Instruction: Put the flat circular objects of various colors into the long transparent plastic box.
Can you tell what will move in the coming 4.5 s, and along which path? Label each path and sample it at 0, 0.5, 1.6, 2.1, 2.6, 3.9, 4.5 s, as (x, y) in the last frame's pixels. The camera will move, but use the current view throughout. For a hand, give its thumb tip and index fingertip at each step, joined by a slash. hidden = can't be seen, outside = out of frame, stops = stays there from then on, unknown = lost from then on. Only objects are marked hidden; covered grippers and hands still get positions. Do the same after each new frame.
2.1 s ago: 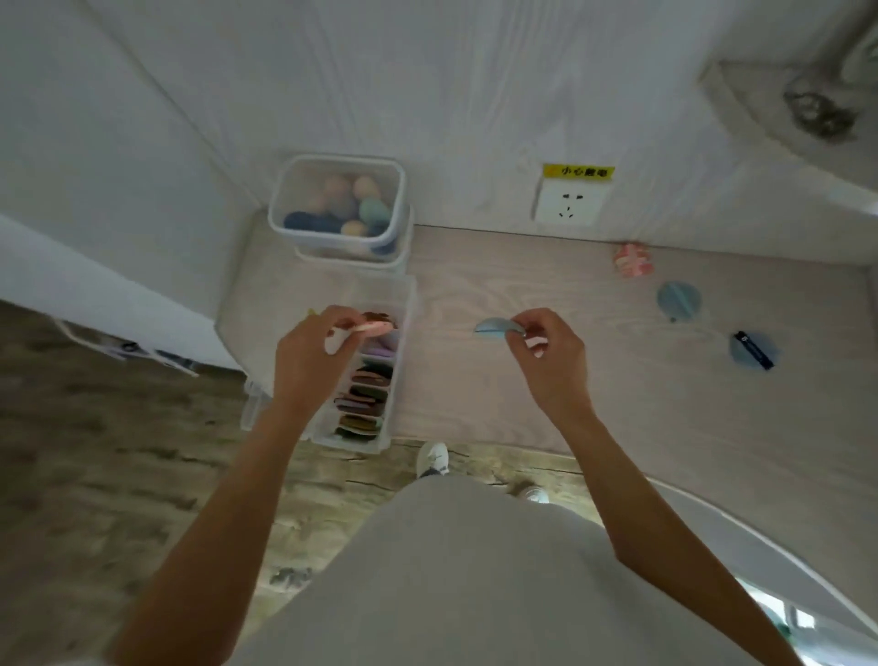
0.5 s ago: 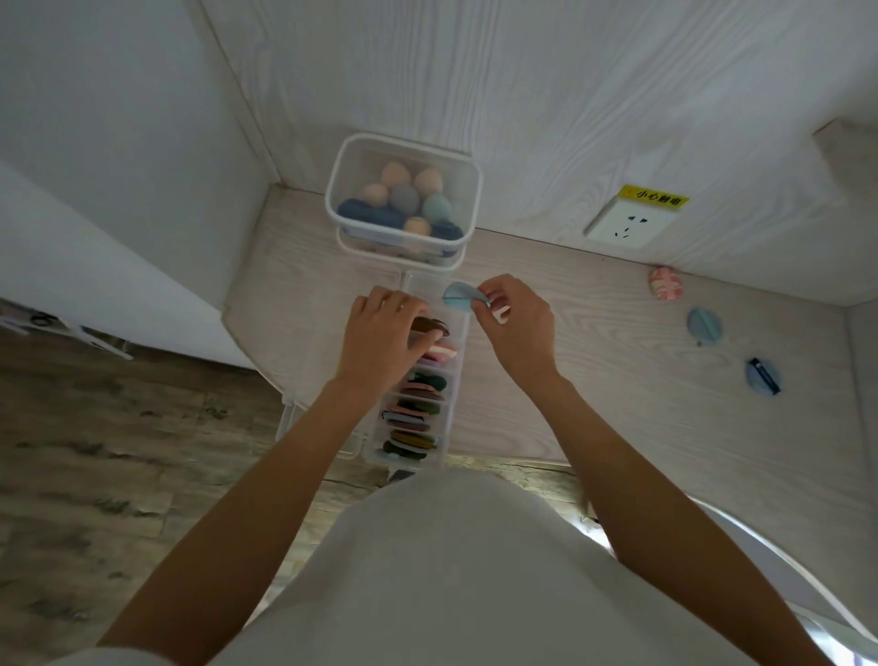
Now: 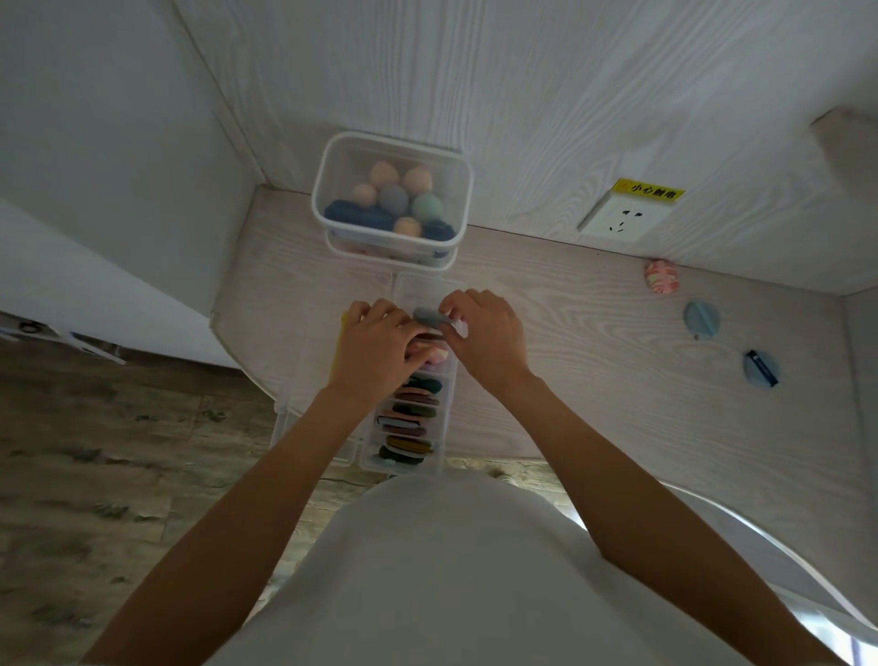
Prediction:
light blue round powder puff: (431, 317) (421, 303) (428, 334) (420, 329) (428, 329) (431, 315) (426, 324)
left hand: (431, 350)/(416, 332) (419, 351)/(413, 333) (417, 355)/(412, 338) (414, 356)/(412, 340) (404, 351)/(398, 335) (398, 345)/(400, 333) (398, 346)/(402, 333)
right hand: (444, 324)/(447, 315) (440, 297)/(446, 299) (438, 331)/(437, 333) (444, 326)/(448, 333) (463, 332)/(456, 317) (443, 318)/(442, 308) (444, 323)/(448, 321)

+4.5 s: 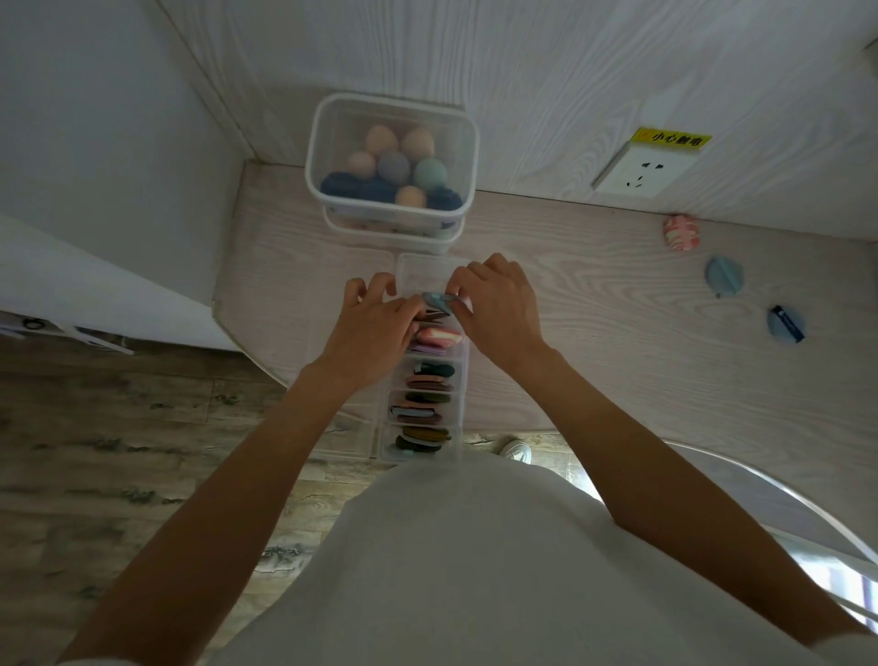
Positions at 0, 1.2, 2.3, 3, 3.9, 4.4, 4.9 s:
pink patterned round powder puff: (682, 231) (682, 231) (682, 231) (682, 231) (674, 249) (566, 280) (442, 291)
light blue round powder puff: (724, 275) (724, 275) (724, 275) (724, 275) (707, 334) (618, 316) (503, 274)
left hand: (408, 325)/(412, 311) (405, 357)/(404, 346) (425, 354)/(429, 337) (659, 279)/(682, 249) (681, 239)/(678, 218) (558, 283)/(556, 269) (435, 292)/(435, 287)
right hand: (455, 298)/(460, 296) (448, 343)/(452, 327) (492, 324)/(480, 315) (716, 296)/(724, 265) (714, 345)/(725, 324) (632, 318)/(632, 309) (520, 271)/(519, 264)

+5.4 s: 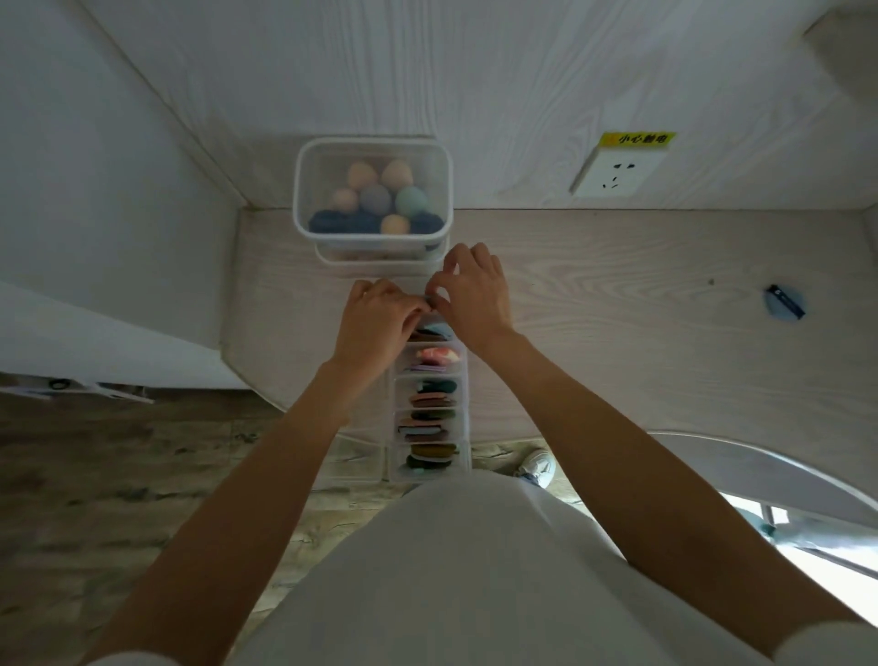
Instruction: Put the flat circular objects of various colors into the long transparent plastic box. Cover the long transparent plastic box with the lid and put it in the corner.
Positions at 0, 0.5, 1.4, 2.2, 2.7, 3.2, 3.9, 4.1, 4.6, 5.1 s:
blue powder puff with dark strap: (785, 302) (785, 302) (765, 308) (520, 276) (438, 286) (454, 300) (477, 320) (477, 320) hidden hidden
long clear box with yellow handle: (431, 379) (431, 379) (431, 379) (431, 379) (431, 379) (431, 379) (440, 387) (464, 414) (511, 368) (507, 373)
left hand: (420, 319)/(422, 310) (424, 317)/(421, 302) (609, 377)/(602, 329) (425, 322)/(424, 295) (419, 322)/(422, 308) (412, 328)/(420, 303) (332, 380)/(318, 358) (380, 393)/(364, 354) (490, 429)/(517, 383) (473, 395)/(406, 343)
right hand: (435, 292)/(437, 290) (454, 299)/(447, 295) (772, 316)/(750, 307) (528, 282)/(541, 272) (449, 284)/(454, 278) (436, 311)/(437, 309) (465, 326)/(479, 282) (502, 355)/(516, 313) (560, 334)/(562, 293) (549, 362)/(570, 287)

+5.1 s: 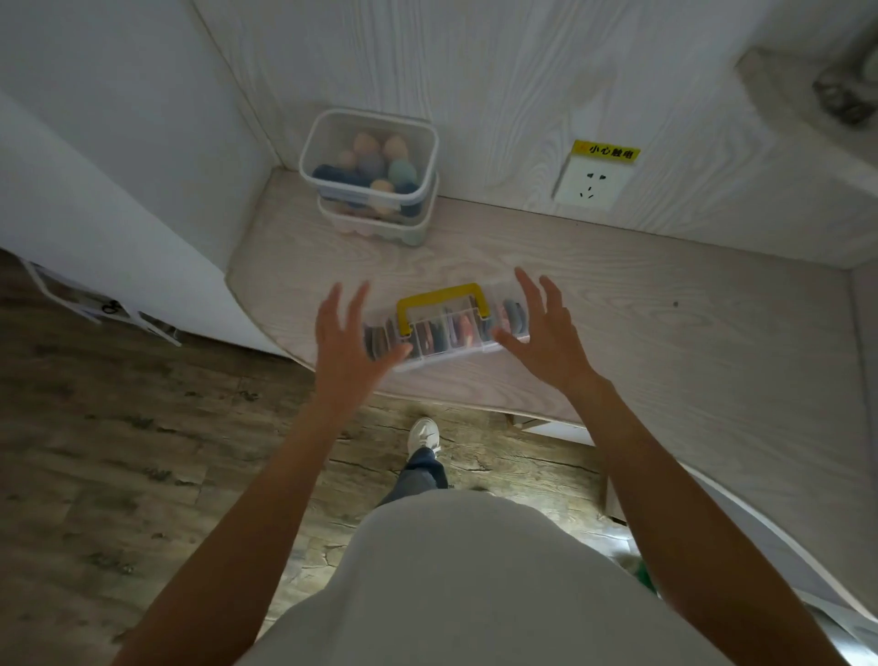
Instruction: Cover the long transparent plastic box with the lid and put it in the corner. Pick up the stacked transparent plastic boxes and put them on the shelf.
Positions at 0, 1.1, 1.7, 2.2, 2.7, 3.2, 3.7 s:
long clear box with yellow handle: (444, 325) (696, 250) (695, 243) stops
stacked clear boxes of makeup sponges: (372, 170) (372, 170) (372, 170) (373, 170) (557, 256) (844, 414) outside
left hand: (409, 335)/(363, 279) (636, 249)/(632, 234) (408, 213)/(403, 199) (322, 158)/(333, 174) (504, 231)/(500, 222) (822, 353)/(808, 354) outside/(861, 330)
right hand: (487, 327)/(521, 268) (722, 272)/(789, 266) (559, 251)/(555, 246) (412, 169)/(441, 182) (606, 292)/(629, 288) (858, 472)/(825, 470) outside/(875, 377)

